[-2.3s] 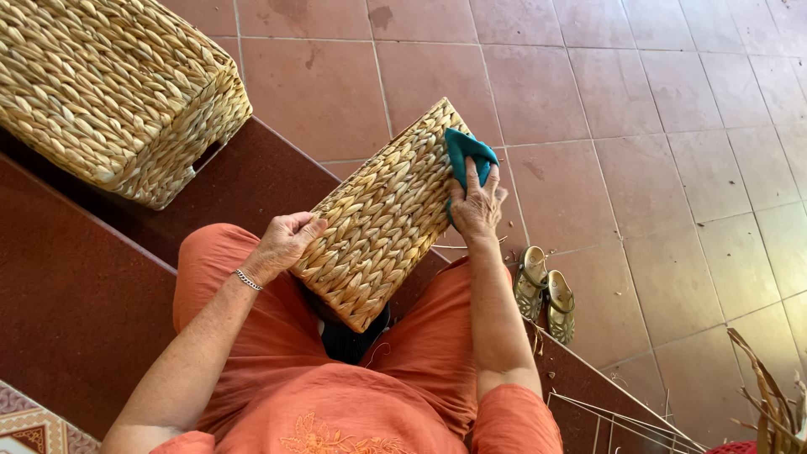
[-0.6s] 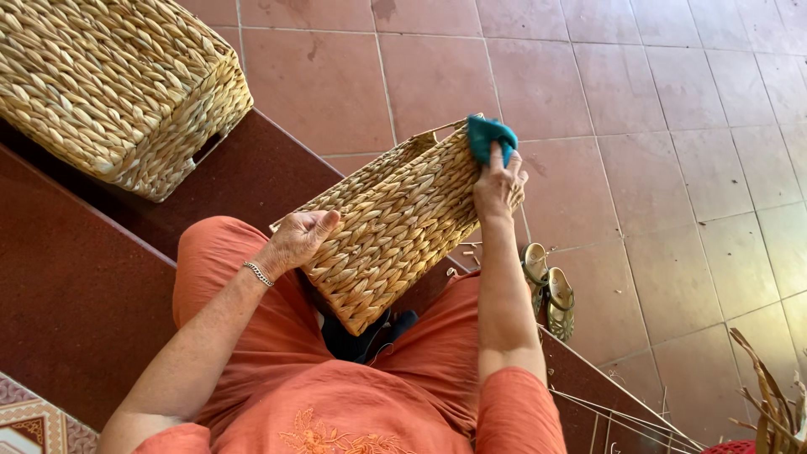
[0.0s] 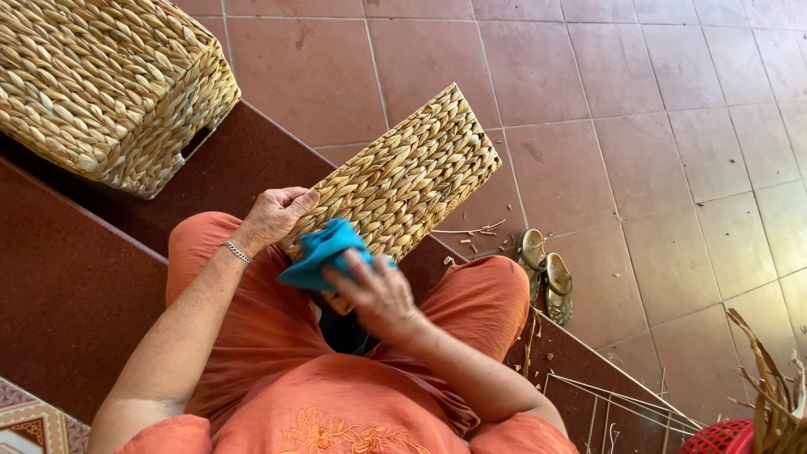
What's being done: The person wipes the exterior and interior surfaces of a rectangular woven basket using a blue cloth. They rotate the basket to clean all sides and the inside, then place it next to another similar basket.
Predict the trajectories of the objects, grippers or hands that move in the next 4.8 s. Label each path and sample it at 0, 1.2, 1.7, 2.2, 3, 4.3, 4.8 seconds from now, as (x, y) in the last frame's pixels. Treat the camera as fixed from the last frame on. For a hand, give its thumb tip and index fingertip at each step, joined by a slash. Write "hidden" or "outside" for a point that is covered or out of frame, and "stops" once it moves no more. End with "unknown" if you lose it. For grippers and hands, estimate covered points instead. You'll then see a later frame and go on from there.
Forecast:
small rectangular woven basket: (393, 192) (383, 198) (394, 193) (387, 204) (380, 198) (366, 186) (373, 194)
blue cloth: (325, 256) (462, 146) (327, 217) (402, 152) (456, 155) (337, 254) (454, 165)
left hand: (313, 196)/(320, 199) (303, 185)/(312, 204) (279, 181)/(315, 199) (284, 184)/(318, 203) (306, 198)/(310, 194) (322, 170)/(308, 166) (346, 161)/(327, 170)
right hand: (356, 281)/(326, 269) (465, 174)/(463, 150) (354, 243)/(327, 226) (390, 192)/(400, 156) (458, 195)/(455, 165) (362, 294)/(332, 266) (452, 193)/(462, 169)

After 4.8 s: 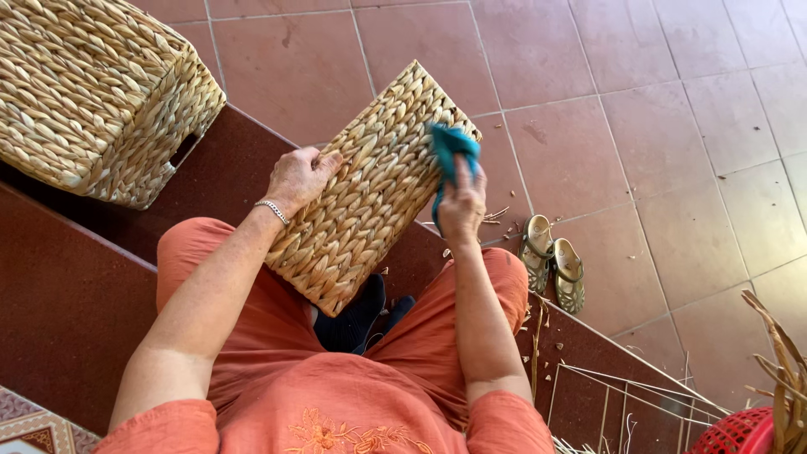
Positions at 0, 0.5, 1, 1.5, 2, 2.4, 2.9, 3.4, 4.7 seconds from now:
small rectangular woven basket: (371, 189) (389, 184) (392, 151) (378, 154) (385, 164) (395, 144) (377, 173) (385, 173) (399, 146)
blue cloth: (453, 154) (502, 186) (540, 160) (488, 160) (454, 191) (388, 193) (458, 89) (430, 86) (362, 214)
left hand: (340, 158)/(324, 168) (332, 163)/(322, 186) (322, 173)/(313, 194) (307, 88)/(333, 82) (351, 76)/(324, 123) (346, 161)/(342, 194) (330, 159)/(324, 200) (343, 159)/(331, 194) (313, 143)/(330, 152)
right hand: (452, 183)/(460, 157) (504, 182)/(517, 161) (532, 179)/(559, 152) (496, 191)/(496, 158) (467, 226)/(465, 196) (381, 258)/(380, 214) (435, 129)/(456, 92) (445, 121)/(444, 82) (382, 253)/(366, 229)

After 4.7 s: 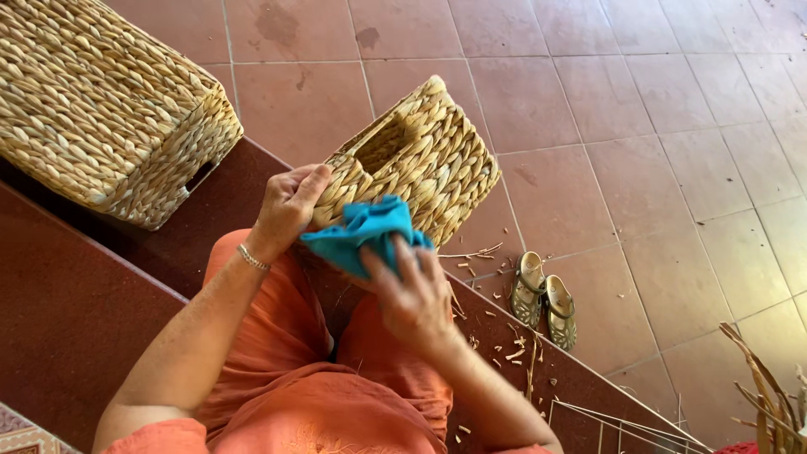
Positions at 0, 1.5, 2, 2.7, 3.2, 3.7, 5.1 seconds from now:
small rectangular woven basket: (401, 173) (411, 174) (403, 176) (378, 178) (379, 178) (384, 153) (388, 161)
blue cloth: (366, 235) (345, 181) (373, 161) (404, 154) (459, 108) (345, 218) (349, 210)
left hand: (322, 168)/(336, 177) (304, 160)/(336, 177) (318, 150)/(332, 177) (303, 139)/(313, 157) (318, 145)/(323, 165) (296, 135)/(307, 151) (303, 147)/(317, 165)
right hand: (383, 272)/(369, 248) (355, 225)/(350, 193) (397, 216)/(369, 179) (418, 192)/(405, 155) (478, 144)/(468, 111) (370, 254)/(354, 227) (374, 251)/(348, 221)

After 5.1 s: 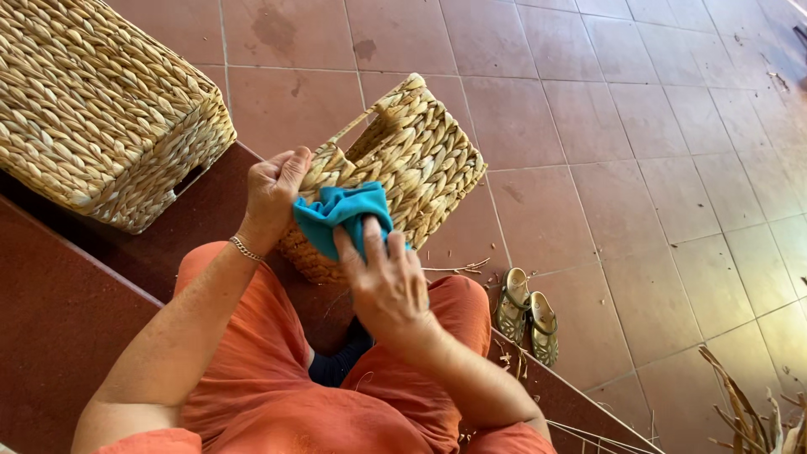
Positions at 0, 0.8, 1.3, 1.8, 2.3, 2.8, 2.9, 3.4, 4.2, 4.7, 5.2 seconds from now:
small rectangular woven basket: (385, 170) (397, 186) (380, 197) (372, 188) (375, 163) (357, 177) (343, 175) (337, 171) (268, 242) (329, 228) (364, 207)
blue cloth: (345, 216) (358, 204) (408, 157) (444, 136) (350, 230) (471, 138) (437, 151) (434, 131) (403, 210) (427, 253) (375, 258)
left hand: (302, 151)/(314, 170) (321, 156)/(326, 194) (317, 156)/(316, 193) (317, 160)/(327, 176) (292, 143)/(300, 168) (277, 144)/(274, 181) (265, 139)/(261, 177) (253, 145)/(245, 178) (281, 109)/(286, 134) (307, 142)/(311, 166) (320, 214)/(310, 233)
right hand: (367, 258)/(345, 227) (381, 245)/(353, 213) (416, 195)/(407, 162) (451, 165)/(450, 138) (381, 267)/(354, 241) (464, 158)/(478, 134) (431, 179)/(439, 150) (440, 159)/(445, 135) (410, 236)/(414, 207) (421, 288)/(433, 257) (375, 282)/(380, 253)

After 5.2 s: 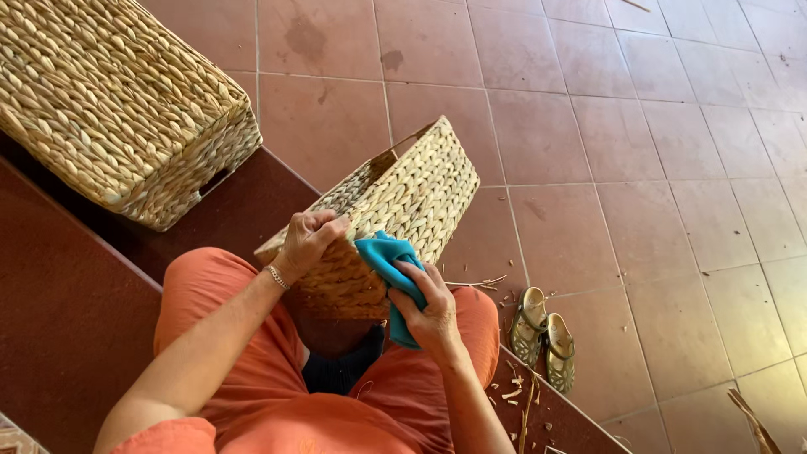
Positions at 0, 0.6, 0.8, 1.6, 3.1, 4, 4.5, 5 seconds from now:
small rectangular woven basket: (385, 217) (383, 212) (381, 224) (378, 223) (373, 230) (371, 229) (370, 227) (375, 220)
blue cloth: (393, 267) (330, 260) (348, 224) (354, 222) (377, 215) (386, 212) (412, 172) (369, 242)
left hand: (341, 221)/(330, 239) (312, 269)/(319, 269) (306, 257)/(318, 259) (304, 254)/(315, 270) (291, 254)/(306, 265) (294, 254)/(302, 266) (295, 251)/(299, 264) (296, 250)/(303, 270)
right hand: (391, 292)/(398, 263) (334, 306)/(330, 269) (358, 248)/(346, 229) (371, 248)/(356, 227) (370, 252)/(376, 226) (382, 244)/(384, 221) (425, 194)/(419, 176) (374, 270)/(366, 248)

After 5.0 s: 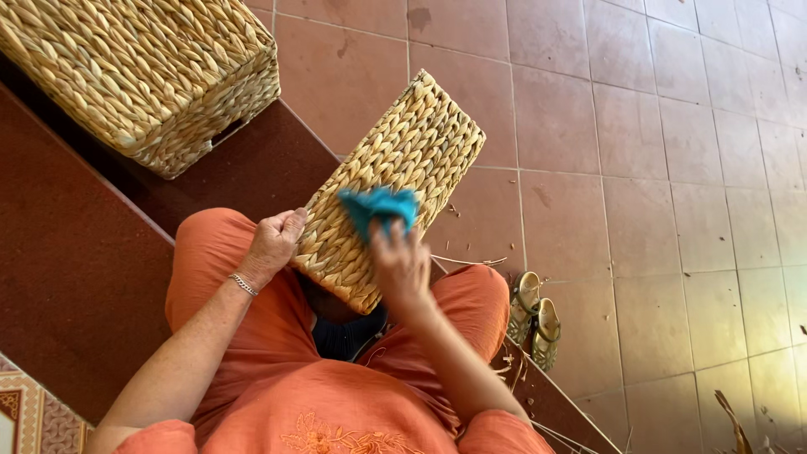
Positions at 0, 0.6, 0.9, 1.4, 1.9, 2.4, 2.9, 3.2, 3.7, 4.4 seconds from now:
small rectangular woven basket: (387, 189) (384, 193) (385, 200) (377, 210) (389, 180) (378, 196) (381, 188) stops
blue cloth: (380, 211) (454, 98) (391, 133) (430, 93) (317, 223) (435, 155) (393, 223) (391, 220) (448, 149) (395, 201)
left hand: (303, 211)/(307, 232) (305, 216)/(312, 233) (303, 214)/(297, 245) (296, 216)/(311, 232) (277, 200)/(293, 242) (302, 216)/(310, 234) (299, 211)/(294, 240) (298, 213)/(307, 229) (298, 210)/(303, 231) (297, 206)/(307, 228)
right hand: (382, 241)/(376, 217) (452, 126)/(458, 99) (393, 175)/(382, 145) (440, 127)/(435, 92) (341, 263)/(308, 240) (445, 184)/(437, 162) (400, 259)/(387, 233) (406, 254)/(395, 233) (441, 181)/(443, 157) (418, 227)/(404, 203)

